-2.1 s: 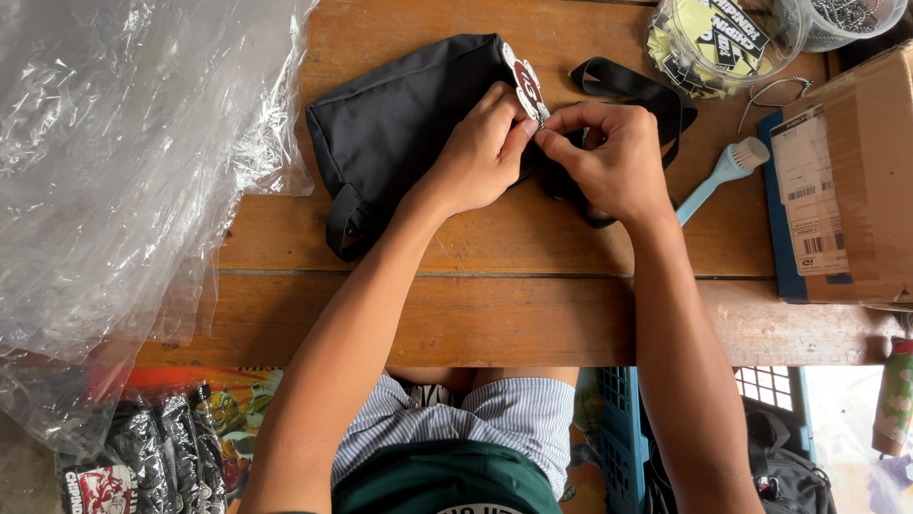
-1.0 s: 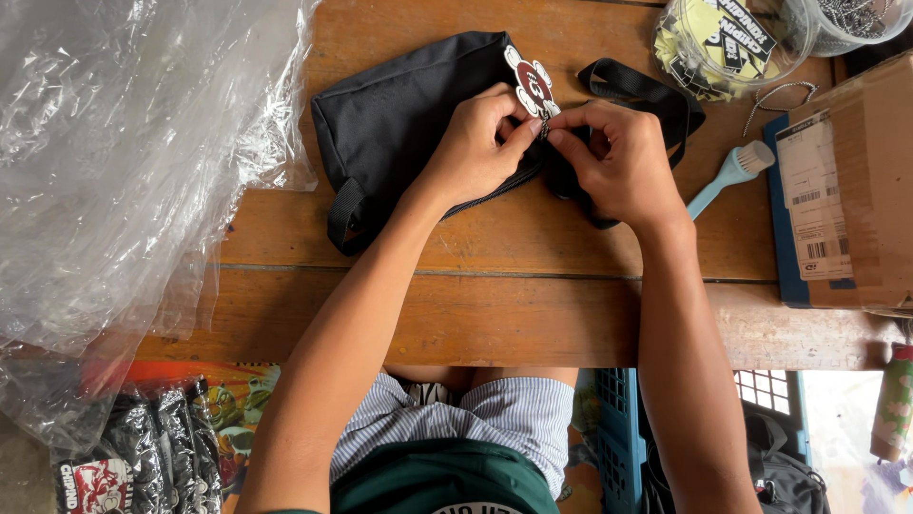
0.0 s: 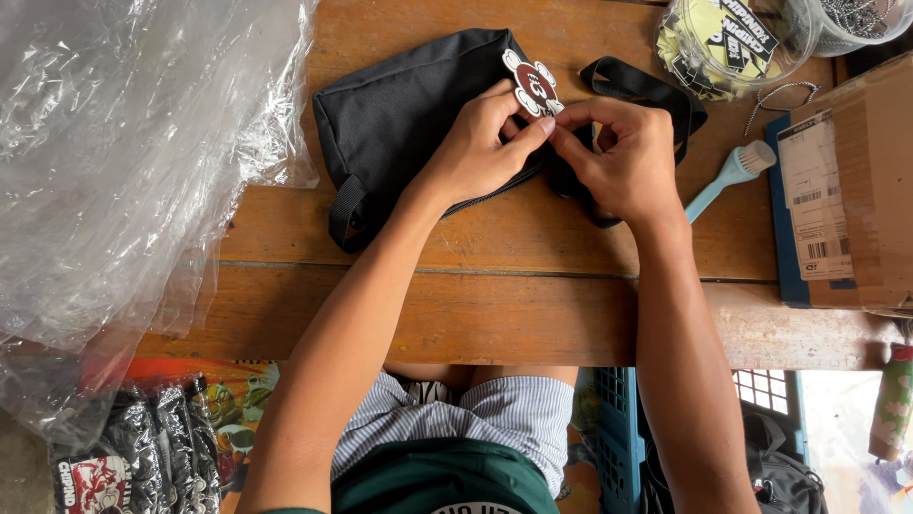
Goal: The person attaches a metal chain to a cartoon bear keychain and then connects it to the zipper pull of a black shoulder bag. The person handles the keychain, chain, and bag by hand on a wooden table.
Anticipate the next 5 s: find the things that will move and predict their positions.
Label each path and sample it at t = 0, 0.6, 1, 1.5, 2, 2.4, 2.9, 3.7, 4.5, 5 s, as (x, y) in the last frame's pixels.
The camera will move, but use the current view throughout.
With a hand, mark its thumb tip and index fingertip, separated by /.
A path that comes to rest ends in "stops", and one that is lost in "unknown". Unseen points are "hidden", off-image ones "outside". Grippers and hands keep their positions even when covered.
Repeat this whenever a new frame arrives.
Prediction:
left hand: (551, 123)/(554, 123) (542, 114)/(552, 123) (540, 113)/(541, 133) (536, 113)/(544, 121) (538, 114)/(543, 131) (539, 115)/(543, 131) (534, 123)/(547, 121) (536, 124)/(539, 127) (536, 128)/(537, 131) (539, 128)/(534, 133)
right hand: (555, 127)/(554, 131) (547, 124)/(545, 118) (556, 124)/(544, 125) (548, 139)/(552, 128) (537, 127)/(597, 118) (536, 122)/(583, 112) (549, 135)/(599, 124) (547, 130)/(599, 124) (544, 127)/(558, 116) (541, 134)/(548, 119)

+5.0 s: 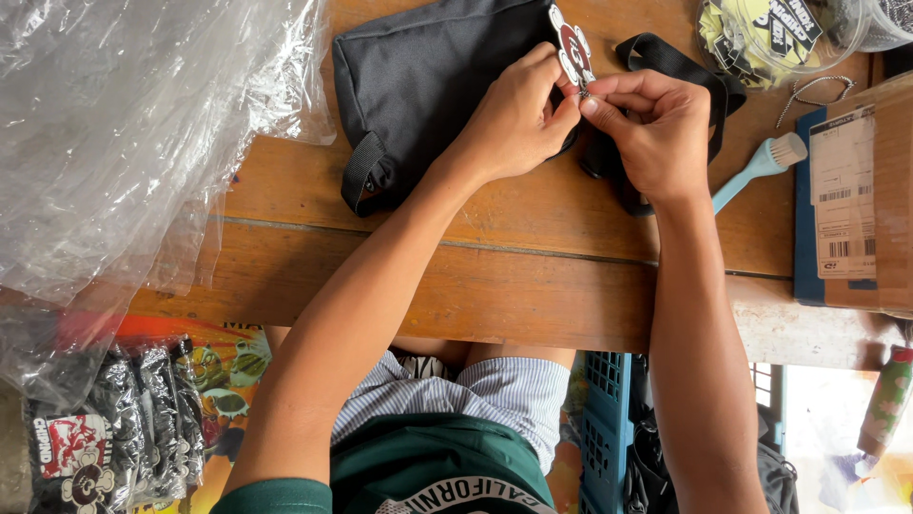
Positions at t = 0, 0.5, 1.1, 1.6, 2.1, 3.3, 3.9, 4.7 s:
right hand: (579, 104)/(588, 88) (590, 101)/(590, 89) (593, 105)/(600, 102) (588, 102)/(636, 101) (589, 99)/(645, 98) (584, 95)/(603, 94) (587, 93)/(585, 85) (592, 100)/(592, 95)

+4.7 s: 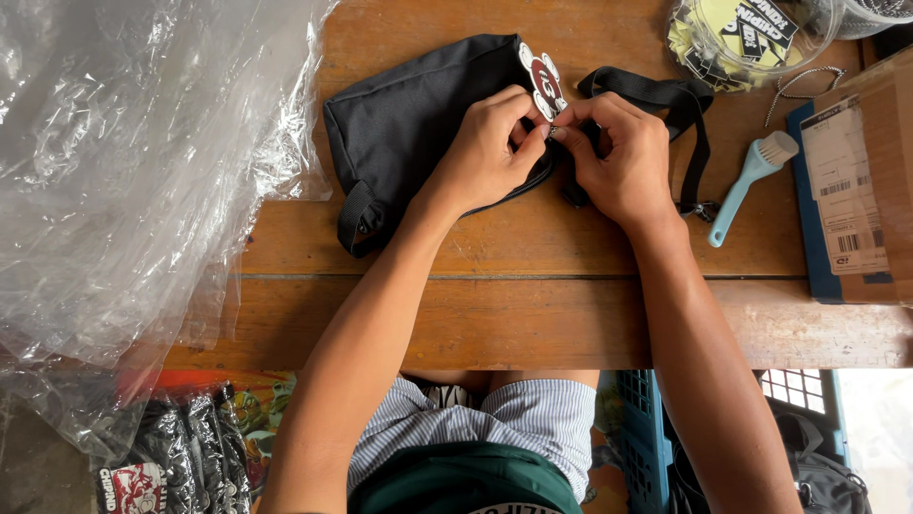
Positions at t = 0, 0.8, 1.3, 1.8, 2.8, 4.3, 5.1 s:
right hand: (563, 129)/(562, 125) (562, 130)/(562, 124) (564, 128)/(567, 126) (563, 127)/(568, 125) (568, 122)/(561, 122) (571, 154)/(568, 109) (563, 138)/(562, 135)

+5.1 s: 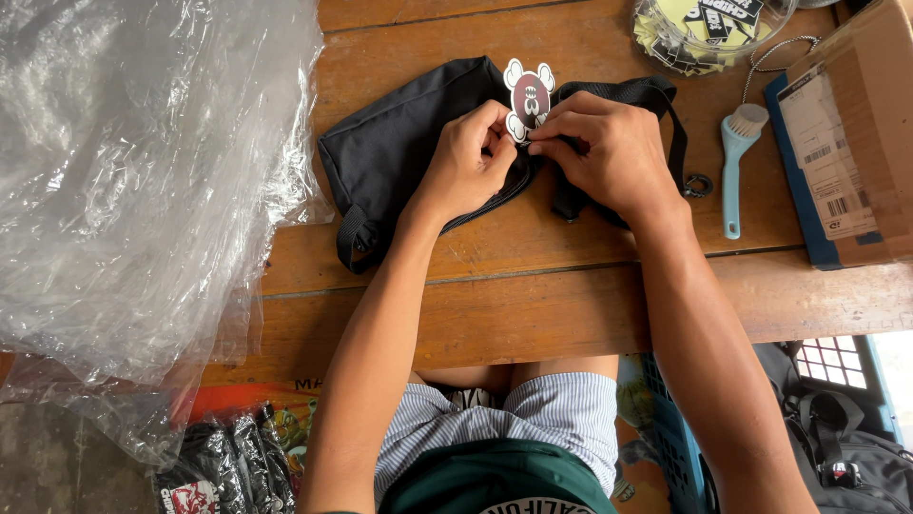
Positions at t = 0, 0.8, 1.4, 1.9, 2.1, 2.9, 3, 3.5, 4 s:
black shoulder bag: (421, 151) (405, 148) (430, 108) (458, 143) (463, 152) (454, 135) (451, 133) (432, 132) (432, 132)
cartoon bear keychain with chain: (529, 100) (527, 78) (540, 25) (534, 30) (534, 53) (551, 59) stops
light blue brush: (735, 161) (735, 161) (735, 161) (735, 161) (735, 161) (735, 161) (735, 161) (715, 176) (564, 140)
left hand: (508, 137)/(508, 142) (500, 124)/(495, 113) (465, 88)/(473, 79) (466, 47)/(467, 51) (471, 58)/(467, 60) (495, 166)/(479, 108) (493, 161)/(479, 103) (454, 157)/(434, 128) (452, 179)/(438, 133)
right hand: (535, 141)/(534, 139) (530, 139)/(531, 117) (573, 92)/(584, 50) (552, 100)/(579, 42) (547, 108)/(563, 77) (535, 149)/(500, 107) (532, 144)/(501, 106) (688, 227)/(712, 217) (596, 186)/(603, 198)

